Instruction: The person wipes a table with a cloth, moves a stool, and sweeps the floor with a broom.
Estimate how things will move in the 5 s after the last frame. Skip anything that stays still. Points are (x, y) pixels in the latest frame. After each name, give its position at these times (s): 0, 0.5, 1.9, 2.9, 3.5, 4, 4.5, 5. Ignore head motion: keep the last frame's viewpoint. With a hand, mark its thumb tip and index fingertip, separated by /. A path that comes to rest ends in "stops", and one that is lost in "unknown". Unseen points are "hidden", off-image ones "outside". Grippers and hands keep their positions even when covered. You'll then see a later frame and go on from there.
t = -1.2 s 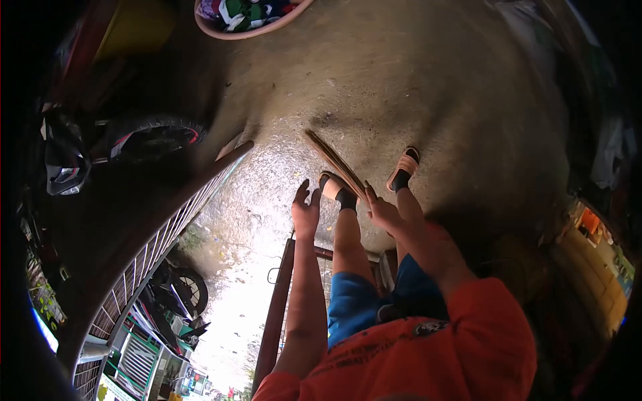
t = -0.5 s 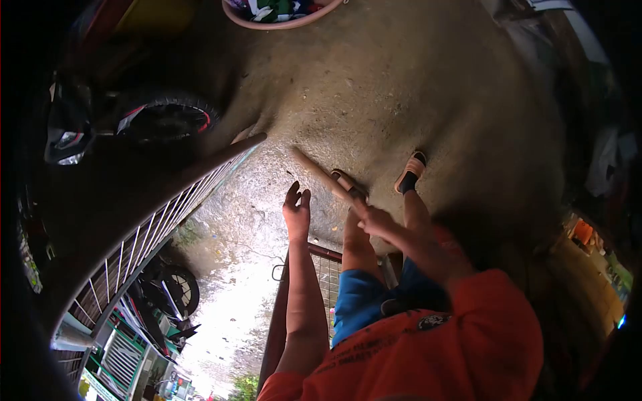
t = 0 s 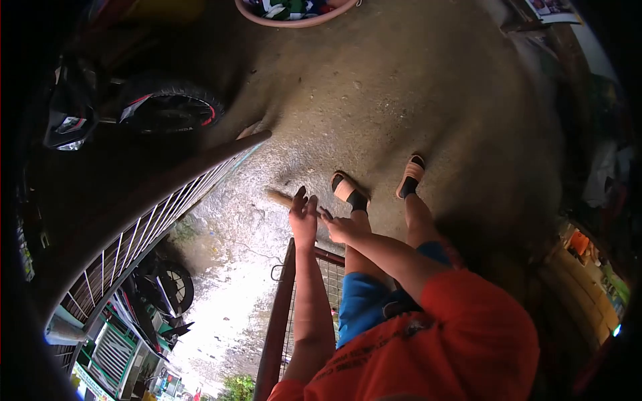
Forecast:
brown stick broom: (291, 203) (360, 131) (411, 138) (294, 208) (361, 142) (338, 179) (327, 70) (271, 93)
left hand: (313, 199)/(302, 188) (311, 192)/(300, 182) (324, 225)/(315, 216) (281, 244)/(274, 232) (282, 225)/(274, 213) (307, 213)/(297, 200) (264, 168)/(259, 158) (257, 163)/(251, 154)
right hand: (333, 234)/(329, 211) (367, 173)/(371, 162) (408, 183)/(417, 165) (311, 245)/(310, 230) (351, 191)/(357, 180) (363, 224)/(363, 198) (327, 107)/(338, 93) (294, 114)/(291, 103)

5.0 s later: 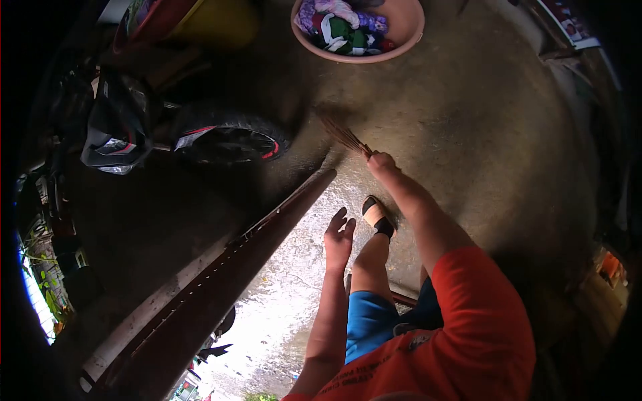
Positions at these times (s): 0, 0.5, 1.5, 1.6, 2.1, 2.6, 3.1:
brown stick broom: (347, 137) (427, 180) (403, 231) (383, 233) (417, 269) (506, 249) (449, 222)
left hand: (354, 222)/(345, 211) (388, 265)/(378, 252) (357, 305)/(347, 293) (370, 305)/(360, 293) (405, 325)/(395, 312) (445, 338)/(434, 323) (373, 295)/(339, 273)
right hand: (371, 161)/(367, 149) (460, 209)/(453, 188) (397, 267)/(402, 251) (388, 268)/(389, 251) (437, 293)/(432, 277) (509, 276)/(509, 256) (460, 255)/(460, 232)

